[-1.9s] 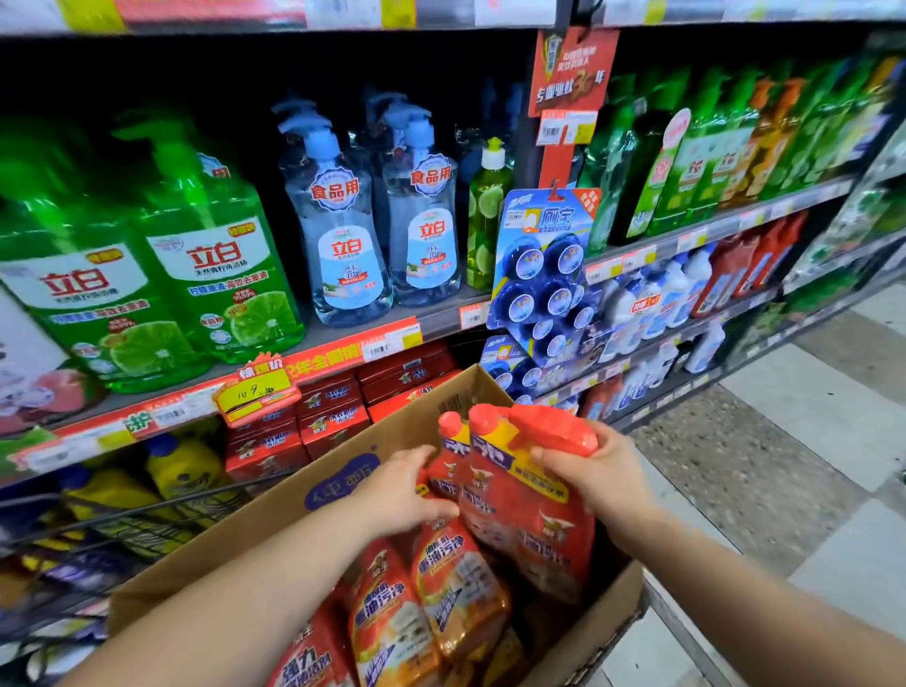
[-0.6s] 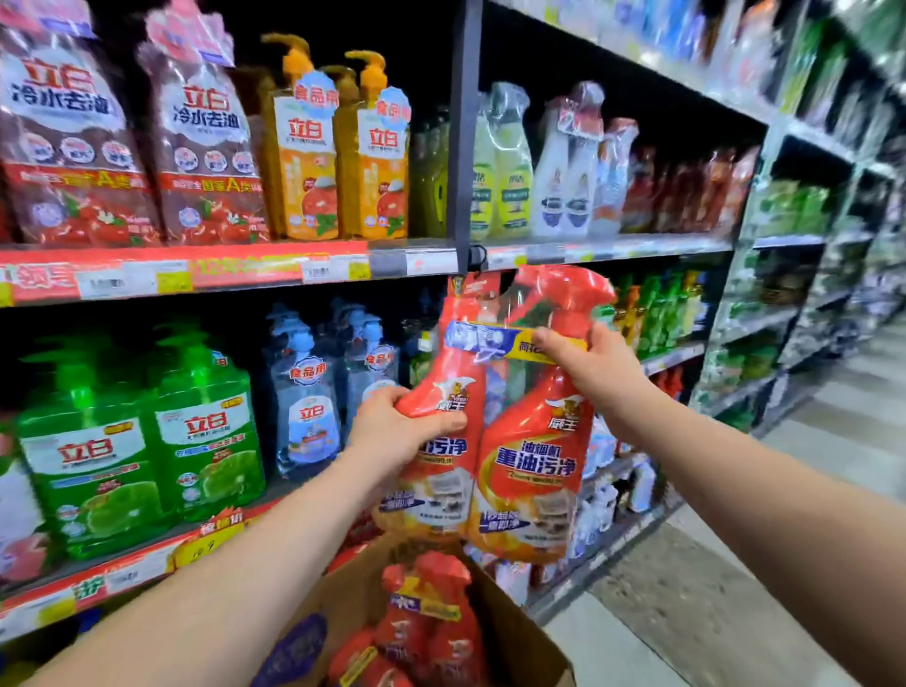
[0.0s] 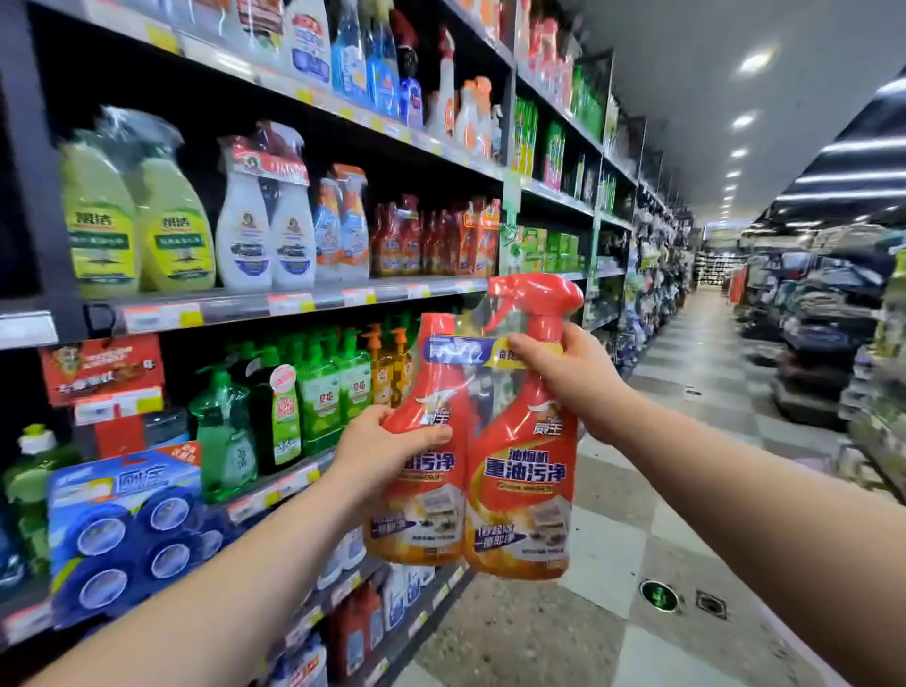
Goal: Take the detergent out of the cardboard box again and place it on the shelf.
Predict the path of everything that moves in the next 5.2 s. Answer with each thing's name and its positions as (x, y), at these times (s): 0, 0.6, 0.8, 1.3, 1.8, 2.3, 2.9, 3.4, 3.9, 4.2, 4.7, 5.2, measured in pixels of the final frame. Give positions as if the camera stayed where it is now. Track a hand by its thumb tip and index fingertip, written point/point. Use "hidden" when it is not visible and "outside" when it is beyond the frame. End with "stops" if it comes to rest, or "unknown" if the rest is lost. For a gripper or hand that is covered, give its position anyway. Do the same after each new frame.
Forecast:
red spray detergent twin pack: (478, 436) (609, 353) (601, 325) (591, 296) (555, 269) (478, 235) (445, 236) (445, 238) (433, 238) (426, 238) stops
left hand: (453, 432)/(422, 421) (581, 360)/(563, 358) (580, 333)/(563, 331) (571, 300)/(556, 303) (529, 272)/(513, 274) (460, 230)/(442, 232) (429, 232)/(410, 235) (421, 265)/(405, 243) (410, 278)/(390, 281) stops
right hand: (504, 335)/(517, 341) (618, 300)/(628, 301) (614, 282)/(623, 284) (591, 259)/(596, 261) (542, 237)/(542, 239) (477, 195)/(478, 198) (440, 200)/(440, 201) (435, 230)/(439, 223) (425, 247)/(429, 235) (420, 247)/(424, 236) (419, 257)/(426, 240) (416, 258)/(423, 244)

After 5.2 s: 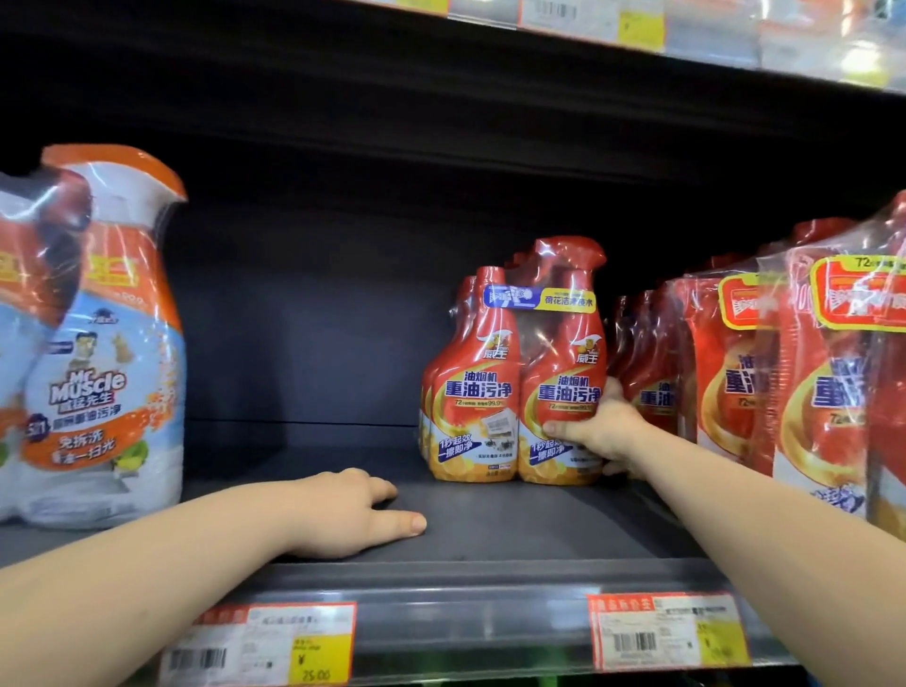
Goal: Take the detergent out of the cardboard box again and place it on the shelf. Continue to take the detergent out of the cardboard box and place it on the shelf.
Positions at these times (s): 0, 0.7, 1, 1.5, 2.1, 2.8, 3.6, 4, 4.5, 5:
red spray detergent twin pack: (520, 371) (494, 377) stops
left hand: (426, 517)/(403, 486) (442, 491)/(413, 460) (372, 572)/(336, 496) unknown
right hand: (539, 427)/(591, 384) (543, 483)/(553, 417) (537, 548)/(547, 442) unknown

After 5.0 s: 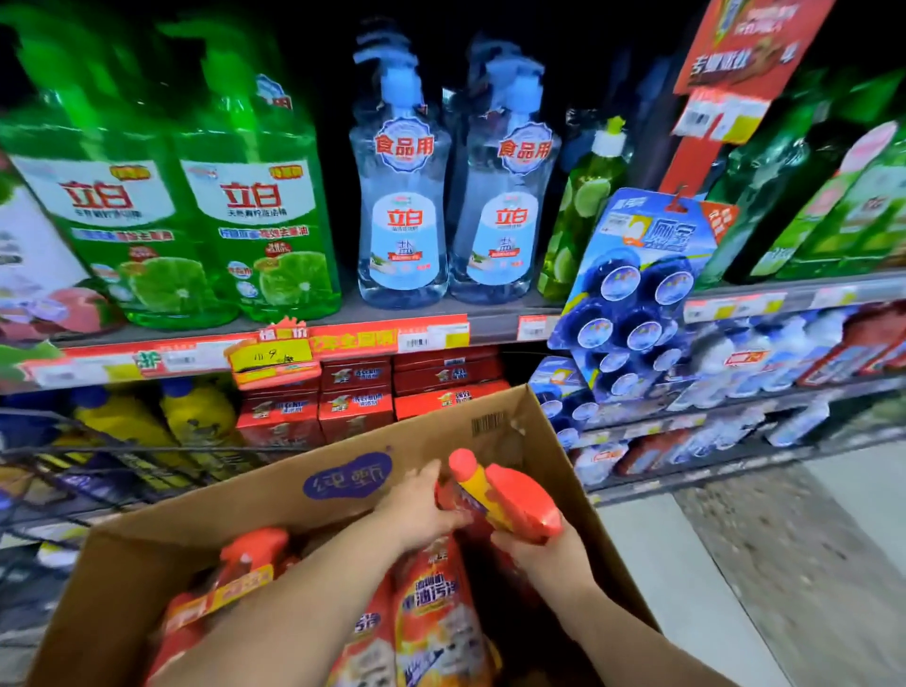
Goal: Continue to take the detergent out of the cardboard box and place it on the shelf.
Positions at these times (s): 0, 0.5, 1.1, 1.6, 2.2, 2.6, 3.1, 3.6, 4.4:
red spray detergent twin pack: (495, 527) (512, 510) (536, 408) outside hidden outside outside outside outside
left hand: (473, 518)/(438, 456) (476, 505)/(449, 433) (500, 384)/(462, 329) (829, 209)/(736, 175) unknown
right hand: (490, 546)/(507, 517) (504, 499)/(513, 488) (594, 284)/(626, 261) outside unknown

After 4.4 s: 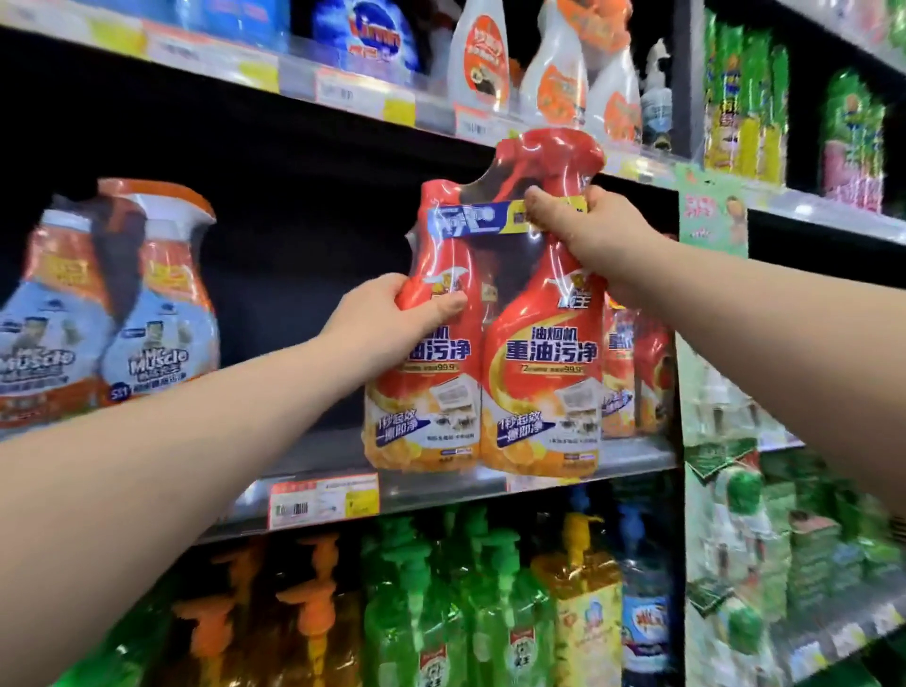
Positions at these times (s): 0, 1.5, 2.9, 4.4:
red spray detergent twin pack: (484, 319) (481, 344) (466, 345) (465, 368)
left hand: (464, 291)/(436, 301) (438, 433)/(397, 447) (429, 445)/(389, 432) outside
right hand: (513, 185)/(533, 209) (509, 308)/(518, 317) (472, 399)/(514, 354) (169, 584)/(152, 496)

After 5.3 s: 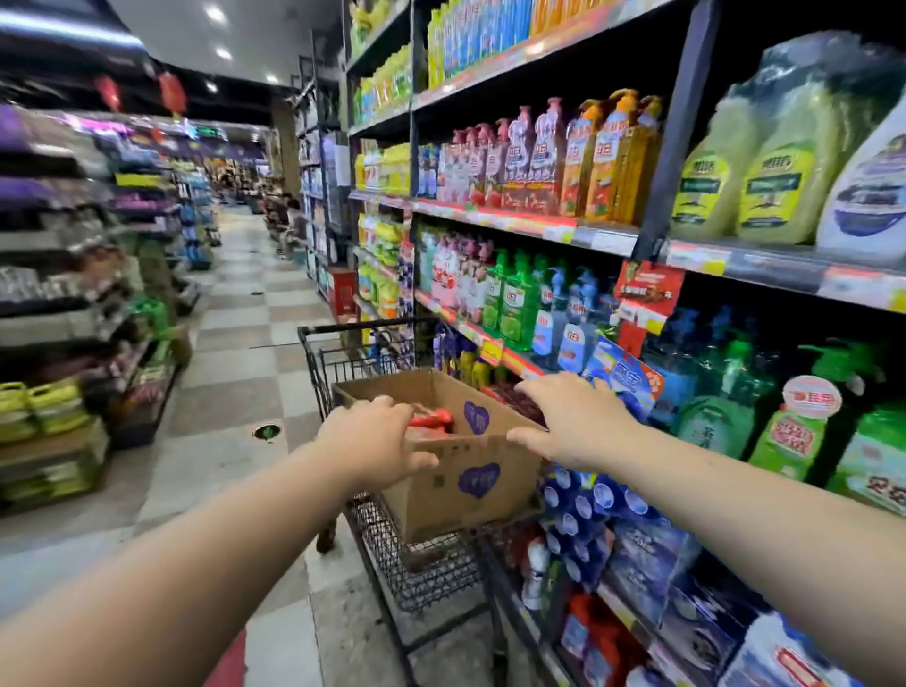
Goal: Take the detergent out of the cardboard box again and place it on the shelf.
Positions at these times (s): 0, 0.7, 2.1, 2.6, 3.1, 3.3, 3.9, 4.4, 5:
red spray detergent twin pack: hidden (435, 448) (435, 448) (432, 449) (430, 447) (431, 443) (436, 406) (434, 365) (435, 358)
left hand: (444, 457)/(411, 417) (389, 381)/(374, 363) (407, 398)/(414, 392) (415, 432)/(429, 426) (414, 434)/(431, 425) (414, 430)/(429, 425) (421, 389)/(425, 397) (416, 353)/(416, 349) (418, 346)/(432, 340)
right hand: (500, 425)/(511, 378) (427, 382)/(438, 364) (442, 427)/(462, 430) (430, 443)/(455, 460) (431, 436)/(437, 452) (431, 430)/(441, 441) (437, 392)/(448, 404) (428, 358)/(441, 367) (413, 353)/(428, 359)

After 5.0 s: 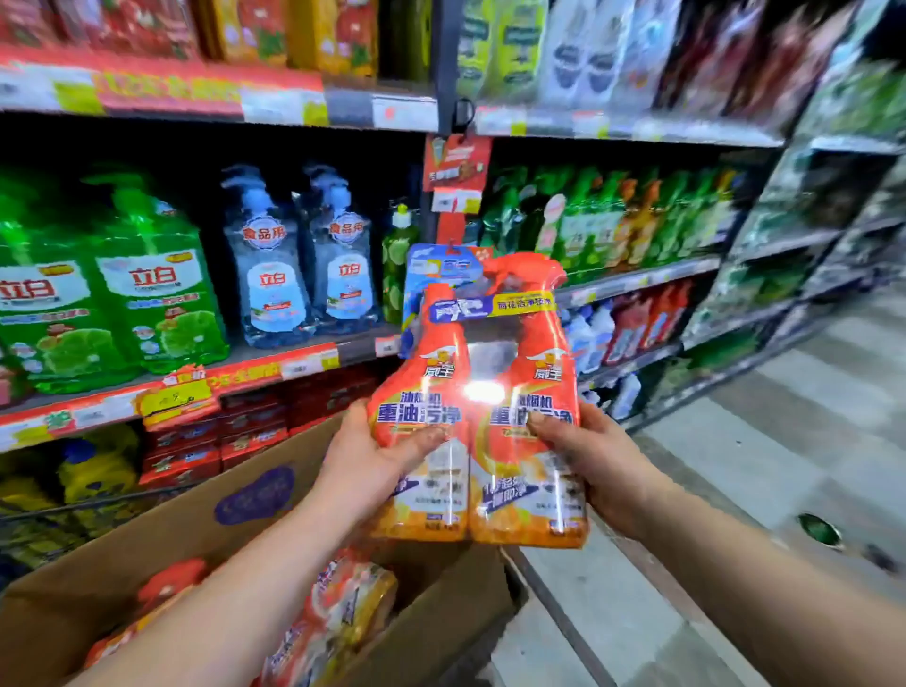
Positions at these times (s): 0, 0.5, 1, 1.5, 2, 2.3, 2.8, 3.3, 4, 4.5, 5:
red spray detergent twin pack: (474, 411) (869, 395) outside outside (905, 223) (868, 186) (805, 93) (769, 59) (735, 68) stops
left hand: (447, 432)/(405, 411) (835, 409)/(770, 368) outside/(885, 337) outside/(873, 248) (887, 224)/(852, 212) (848, 189)/(824, 180) (791, 98)/(767, 91) (754, 68)/(732, 60) (724, 85)/(701, 63) (717, 89)/(696, 62) (714, 94)/(698, 63)
right hand: (525, 421)/(524, 407) outside outside outside outside (891, 185)/(887, 184) (820, 96)/(812, 95) (780, 65)/(776, 59) (734, 86)/(739, 65) (723, 93)/(744, 61) (720, 94)/(742, 65)

